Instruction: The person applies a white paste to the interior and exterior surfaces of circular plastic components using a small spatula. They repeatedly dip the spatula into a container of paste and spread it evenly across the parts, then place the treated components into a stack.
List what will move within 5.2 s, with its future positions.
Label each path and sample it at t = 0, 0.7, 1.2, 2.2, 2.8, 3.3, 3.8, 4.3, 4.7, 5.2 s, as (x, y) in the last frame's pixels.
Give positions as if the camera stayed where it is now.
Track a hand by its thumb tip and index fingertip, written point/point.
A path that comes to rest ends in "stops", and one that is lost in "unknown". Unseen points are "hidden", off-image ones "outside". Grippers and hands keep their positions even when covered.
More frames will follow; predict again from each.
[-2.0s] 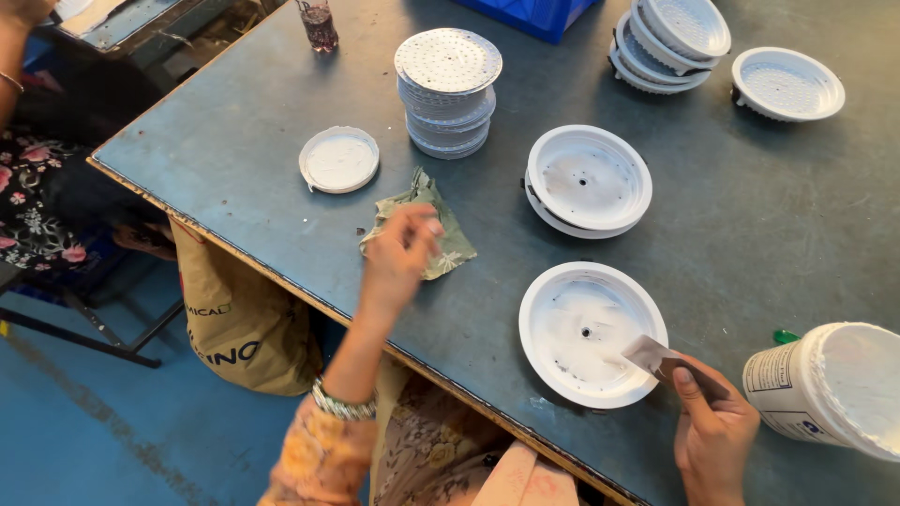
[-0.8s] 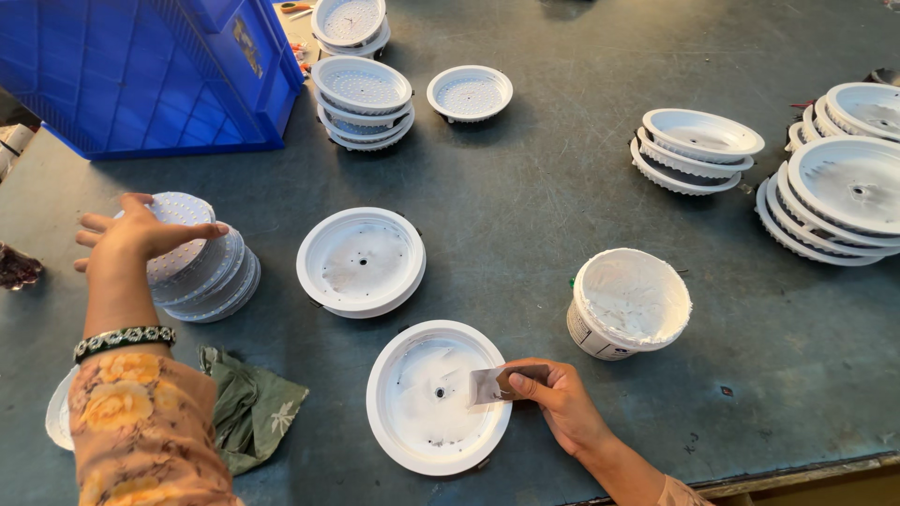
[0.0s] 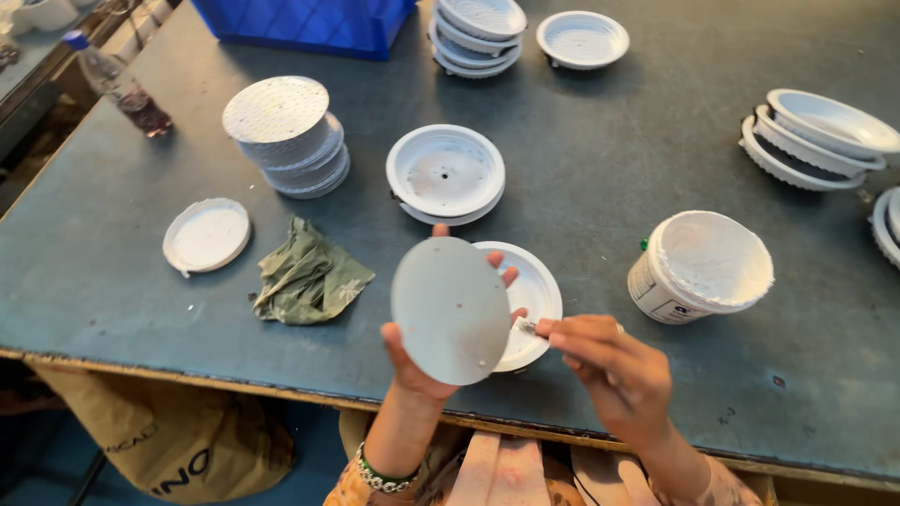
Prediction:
small metal spatula: (546, 332) (519, 402) (753, 240) (702, 248) (792, 228) (611, 307) (587, 311) (513, 297) (575, 297) (562, 291)
round LED board with metal back: (450, 311) (434, 293) (432, 348) (398, 367) (463, 341) (538, 300) (476, 314) (473, 334) (463, 322) (490, 334)
left hand: (386, 330)/(443, 230) (417, 328)/(390, 242) (342, 369)/(403, 278) (367, 324)/(406, 316) (384, 315)/(434, 268) (472, 293)/(520, 236) (412, 318)/(486, 236) (439, 334)/(490, 253) (441, 320)/(476, 246) (479, 371)/(495, 255)
right hand: (567, 356)/(558, 335) (541, 409)/(532, 387) (766, 255)/(746, 233) (706, 255)/(688, 250) (816, 240)/(785, 222) (639, 332)/(624, 301) (599, 328)/(588, 298) (526, 334)/(504, 303) (580, 315)/(555, 288) (561, 295)/(555, 274)

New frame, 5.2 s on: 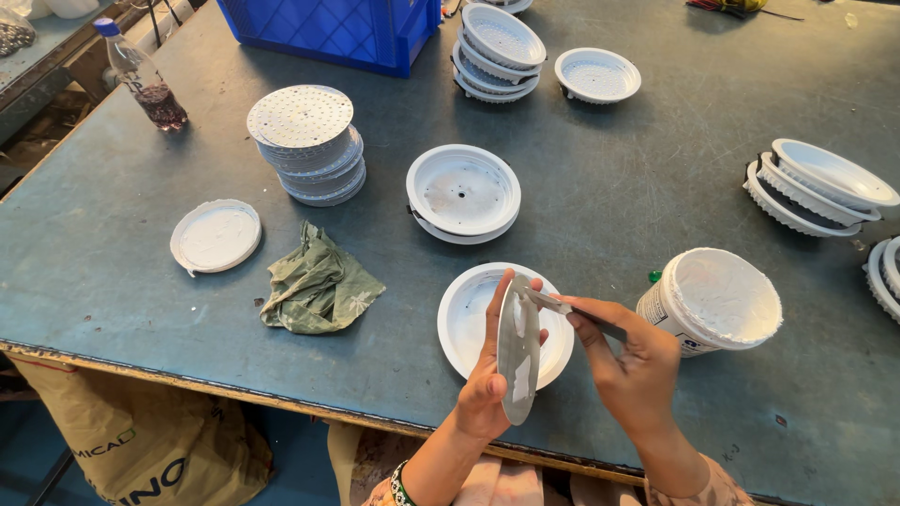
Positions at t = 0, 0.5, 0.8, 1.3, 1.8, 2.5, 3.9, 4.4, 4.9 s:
small metal spatula: (574, 313) (564, 327) (565, 322) (549, 346) (548, 373) (550, 402) (539, 344) (543, 332) (546, 315)
round LED board with metal back: (517, 349) (518, 347) (520, 345) (517, 338) (514, 337) (506, 330) (492, 339) (497, 347) (514, 365)
left hand: (497, 386)/(508, 274) (503, 384)/(507, 274) (508, 383)/(508, 273) (495, 362)/(498, 269) (484, 349)/(492, 269) (474, 330)/(479, 265) (434, 341)/(476, 268) (443, 356)/(483, 273) (483, 392)/(501, 284)
right hand: (571, 317)/(568, 297) (567, 334)/(561, 315) (564, 329)/(563, 306) (549, 352)/(540, 328) (546, 371)/(537, 350) (546, 402)/(539, 379) (569, 370)/(558, 348) (569, 352)/(554, 329) (557, 326)/(549, 303)

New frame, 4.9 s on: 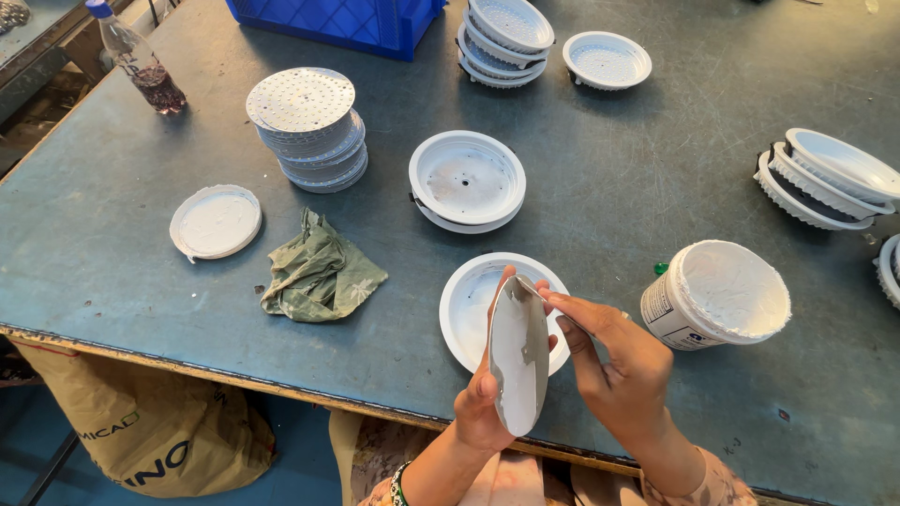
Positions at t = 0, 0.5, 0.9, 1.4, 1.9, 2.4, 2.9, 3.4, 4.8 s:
small metal spatula: (551, 305) (547, 334) (574, 319) (523, 355) (540, 397) (545, 360) (543, 336) (527, 362) (539, 330)
round LED board with metal back: (517, 356) (526, 353) (488, 340) (483, 340) (459, 309) (484, 327) (495, 331) (493, 333) (474, 341)
left hand: (486, 382)/(506, 273) (499, 377)/(511, 277) (416, 315)/(490, 258) (424, 313)/(486, 264) (387, 288)/(447, 242) (423, 308)/(482, 252) (444, 324)/(490, 257) (445, 331)/(483, 257) (403, 317)/(484, 267)
right hand: (563, 316)/(555, 292) (558, 348)/(548, 325) (592, 343)/(584, 324) (552, 370)/(528, 350) (566, 404)/(555, 388) (568, 367)/(543, 349) (554, 348)/(543, 328) (545, 378)/(535, 358) (558, 348)/(550, 331)

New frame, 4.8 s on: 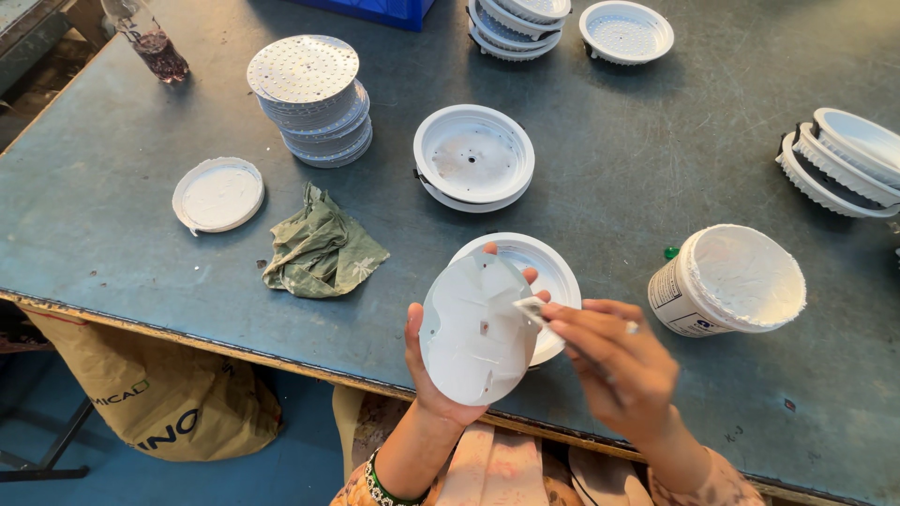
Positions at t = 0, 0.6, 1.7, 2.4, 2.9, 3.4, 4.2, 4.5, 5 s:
small metal spatula: (546, 318) (505, 384) (522, 347) (518, 391) (549, 373) (560, 394) (643, 328) (635, 338) (639, 345)
round LED board with metal back: (478, 327) (447, 334) (474, 328) (456, 316) (463, 313) (456, 316) (538, 295) stops
left hand: (405, 302)/(491, 251) (376, 294)/(465, 252) (413, 284)/(486, 250) (389, 282)/(455, 256) (389, 281)/(461, 250) (380, 282)/(459, 248) (566, 347)/(565, 264) (566, 365)/(565, 284) (550, 374)/(532, 322)
right hand: (565, 337)/(558, 319) (527, 398)/(510, 376) (547, 362)/(525, 350) (531, 402)/(525, 389) (552, 384)/(549, 370) (563, 410)/(564, 395) (645, 334)/(649, 322) (651, 343)/(645, 331) (658, 343)/(653, 338)

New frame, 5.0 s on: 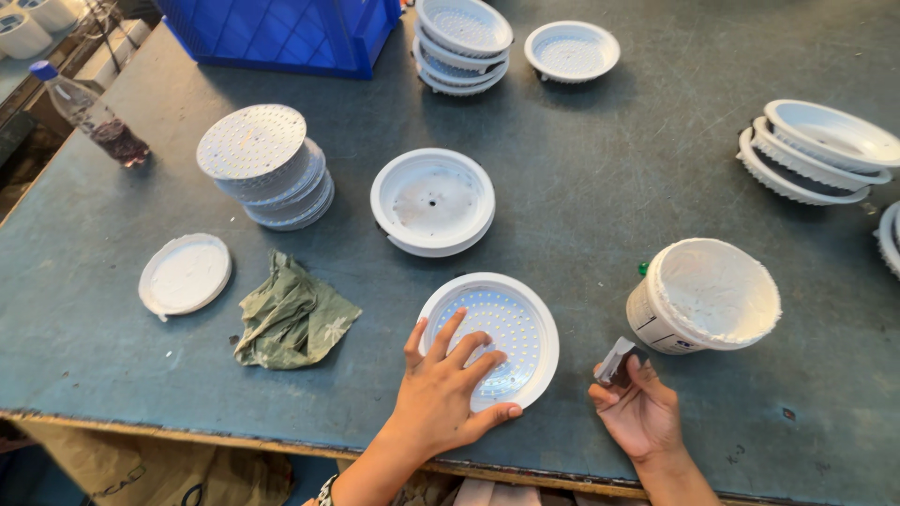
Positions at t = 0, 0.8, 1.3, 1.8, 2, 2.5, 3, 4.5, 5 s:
small metal spatula: (619, 363) (611, 361) (609, 336) (635, 340) (646, 342) (640, 329) (604, 373) (619, 377) (648, 401)
round LED board with metal back: (487, 344) (496, 286) (579, 17) (589, 25) (582, 47) stops
white round lamp housing: (487, 344) (493, 285) (578, 18) (587, 26) (582, 47) stops
white round lamp housing: (432, 198) (432, 198) (432, 198) (432, 198) (432, 198) (432, 198) (432, 198) (471, 257) (511, 344)
left hand: (521, 412)/(501, 358) (422, 264)/(431, 241) (549, 34)/(522, 37) (578, 30)/(542, 28) (607, 38)/(590, 17) (497, 294)/(485, 305) (513, 401)/(495, 386) (451, 320)/(465, 310) (485, 426)/(480, 382)
right hand: (638, 359)/(632, 355) (633, 356)/(623, 346) (633, 316)/(625, 309) (643, 320)/(637, 315) (649, 320)/(644, 312) (667, 330)/(657, 321) (627, 372)/(626, 366) (646, 374)/(641, 372) (680, 400)/(664, 378)

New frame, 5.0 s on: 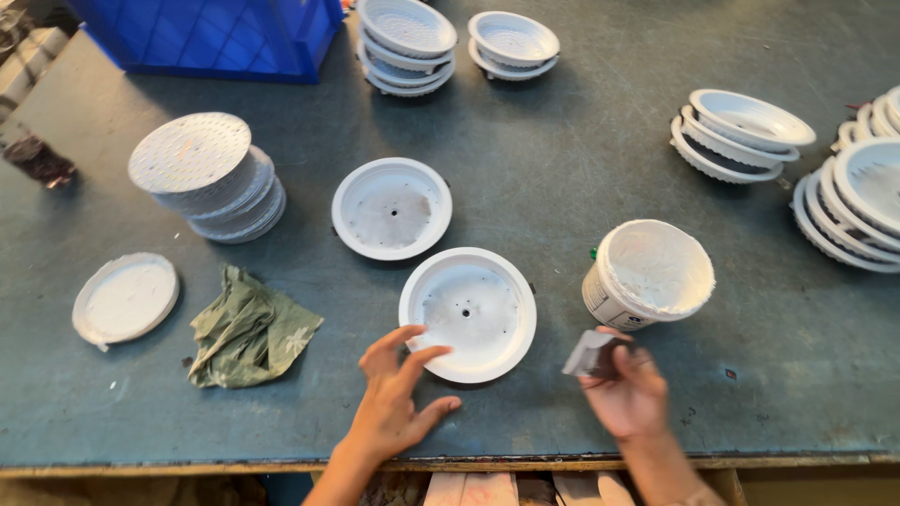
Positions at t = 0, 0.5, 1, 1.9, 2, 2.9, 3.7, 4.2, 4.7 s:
small metal spatula: (596, 356) (680, 240) (690, 233) (668, 282) (676, 277) (649, 286) (641, 297) (619, 309) (619, 315)
white tub of paste: (648, 275) (648, 275) (648, 275) (652, 296) (656, 297) (660, 326) (654, 324) (635, 323) (633, 323)
left hand: (451, 398)/(442, 356) (404, 367)/(393, 340) (651, 413)/(576, 296) (664, 343)/(627, 254) (665, 350)/(636, 257) (636, 374)/(650, 276) (681, 385)/(621, 287) (615, 385)/(619, 277) (647, 398)/(578, 289)
right hand: (623, 351)/(608, 333) (706, 253)/(677, 232) (703, 244)/(683, 223) (692, 294)/(670, 273) (687, 283)/(669, 265) (657, 294)/(639, 286) (646, 304)/(627, 292) (621, 311)/(609, 306) (625, 320)/(611, 313)

